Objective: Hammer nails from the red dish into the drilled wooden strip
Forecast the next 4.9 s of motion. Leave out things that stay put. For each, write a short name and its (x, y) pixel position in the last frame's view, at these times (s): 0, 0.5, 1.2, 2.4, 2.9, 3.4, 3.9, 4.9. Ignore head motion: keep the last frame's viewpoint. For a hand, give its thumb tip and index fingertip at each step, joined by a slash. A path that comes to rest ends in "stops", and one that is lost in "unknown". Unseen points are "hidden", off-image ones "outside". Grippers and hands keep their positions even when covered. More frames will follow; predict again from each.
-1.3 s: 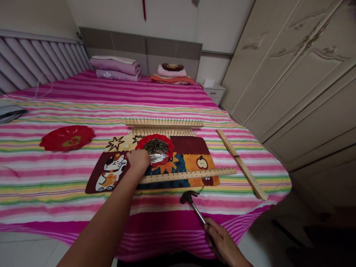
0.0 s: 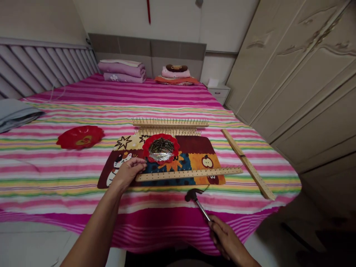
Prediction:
claw hammer: (202, 210) (202, 209) (160, 179) (206, 211) (204, 212) (204, 212) (203, 214) (190, 209)
metal nail: (146, 163) (145, 174) (146, 175) hidden hidden hidden hidden hidden
metal nail: hidden hidden hidden hidden (149, 153) (139, 174) (140, 175) (139, 168)
left hand: (147, 164)/(145, 163) (146, 172)/(144, 173) (145, 175)/(146, 176) (159, 156)/(159, 158) (151, 152)/(149, 154) (139, 173)/(136, 173) (140, 175)/(139, 175) (135, 169)/(137, 167)
right hand: (208, 218)/(205, 222) (208, 219)/(204, 219) (169, 192)/(163, 192) (212, 221)/(208, 226) (210, 222)/(206, 223) (211, 222)/(207, 222) (208, 226)/(203, 224) (198, 223)/(191, 218)

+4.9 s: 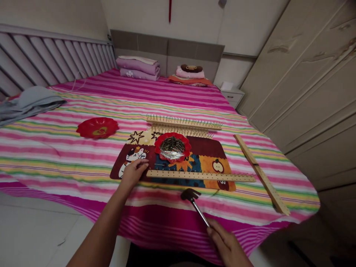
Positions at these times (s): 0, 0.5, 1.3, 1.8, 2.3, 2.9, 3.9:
claw hammer: (200, 211) (211, 220) (211, 220) (211, 220) (211, 220) (211, 220) (164, 186)
metal nail: (151, 164) (147, 165) (140, 168) (146, 174) (149, 171) (151, 172) hidden
left hand: (148, 164)/(149, 162) (151, 163)/(150, 164) (139, 170)/(139, 170) (143, 175)/(144, 175) (146, 172)/(148, 173) (150, 173)/(148, 172) (149, 176)/(151, 176)
right hand: (208, 227)/(200, 220) (217, 235)/(210, 231) (217, 234)/(211, 231) (217, 234)/(211, 232) (216, 234)/(210, 232) (216, 236)/(211, 233) (171, 196)/(164, 193)

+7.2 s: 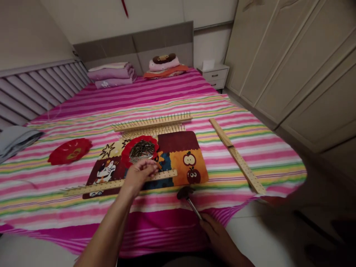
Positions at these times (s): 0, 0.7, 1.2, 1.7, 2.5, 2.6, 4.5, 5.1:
claw hammer: (194, 208) (197, 208) (198, 205) (190, 185) (201, 211) (200, 210) hidden (179, 187)
metal nail: (158, 165) (173, 172) (173, 172) (174, 173) hidden hidden hidden hidden
left hand: (159, 165)/(156, 164) (172, 173)/(171, 172) (172, 174)/(173, 173) (174, 175)/(176, 176) (141, 159)/(144, 157) (142, 159)/(144, 158) (168, 174)/(169, 173) (168, 176)/(171, 175)
right hand: (199, 219)/(192, 216) (202, 220)/(195, 220) (203, 218)/(196, 215) (195, 202)/(191, 194) (204, 225)/(199, 217) (204, 225)/(200, 217) unknown

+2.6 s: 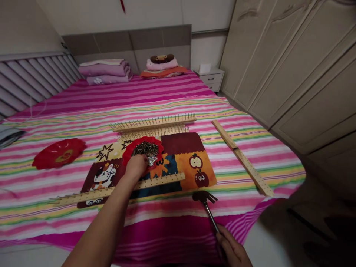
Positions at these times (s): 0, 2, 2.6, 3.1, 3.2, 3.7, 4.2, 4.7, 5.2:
claw hammer: (210, 215) hidden (193, 192) (204, 213) (206, 216) (205, 215) (206, 216) (206, 216) (203, 209)
metal nail: hidden hidden hidden hidden hidden hidden (162, 175) (171, 178) (172, 178)
left hand: (145, 162)/(147, 161) (176, 178)/(176, 176) (176, 180)/(178, 178) (154, 172)/(157, 170) (146, 165)/(148, 164) (144, 163)/(144, 165) (163, 177)/(160, 177) (171, 179)/(170, 178) (171, 180)/(173, 181)

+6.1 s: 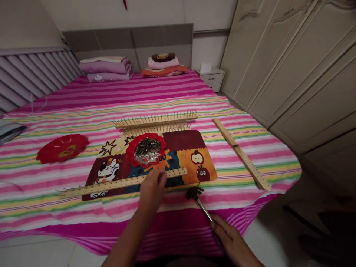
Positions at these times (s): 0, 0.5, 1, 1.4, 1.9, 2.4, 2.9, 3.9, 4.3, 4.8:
claw hammer: (203, 208) (202, 208) (202, 207) (202, 208) (203, 209) (203, 209) (203, 208) (196, 194) (200, 212) (200, 209)
metal nail: hidden hidden hidden (145, 156) (156, 174) (166, 173) (169, 173) (168, 175) hidden hidden
left hand: (163, 172)/(165, 171) (150, 160)/(151, 161) (146, 155)/(146, 158) (148, 155)/(144, 156) (157, 173)/(155, 175) (168, 175)/(165, 174) (169, 174)/(168, 174) (168, 177)/(171, 176) (150, 166)/(151, 166) (150, 159)/(150, 162)
right hand: (210, 220)/(203, 219) (209, 218)/(203, 222) (208, 218)/(205, 223) (208, 218)/(204, 223) (208, 220)/(206, 225) (208, 220)/(204, 224) (208, 220)/(202, 221) (205, 212)/(196, 205) (207, 224)/(201, 225) (207, 220)/(203, 224)

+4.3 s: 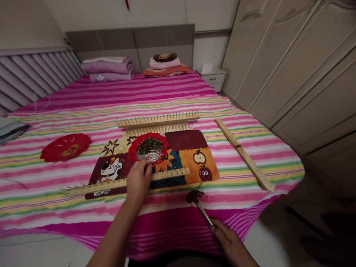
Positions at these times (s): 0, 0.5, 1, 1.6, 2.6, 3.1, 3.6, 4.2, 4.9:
claw hammer: (203, 211) (202, 209) (204, 210) (204, 211) (185, 186) (204, 208) stops
metal nail: hidden hidden (158, 171) (166, 173) (166, 175) hidden hidden hidden hidden
metal nail: hidden hidden hidden hidden hidden hidden hidden (149, 156) (160, 174)
left hand: (152, 166)/(153, 165) (152, 158)/(153, 161) (158, 171)/(156, 171) (166, 175)/(166, 174) (166, 179)/(169, 177) (163, 177)/(164, 175) (151, 160)/(153, 160) (150, 156)/(148, 159) (160, 175)/(159, 175)
right hand: (210, 224)/(204, 225) (209, 220)/(206, 224) (208, 220)/(207, 226) (208, 221)/(208, 227) (193, 197)/(188, 198) (213, 221)/(206, 222) (210, 217)/(208, 224) (210, 218)/(207, 222) (210, 219)/(209, 225)

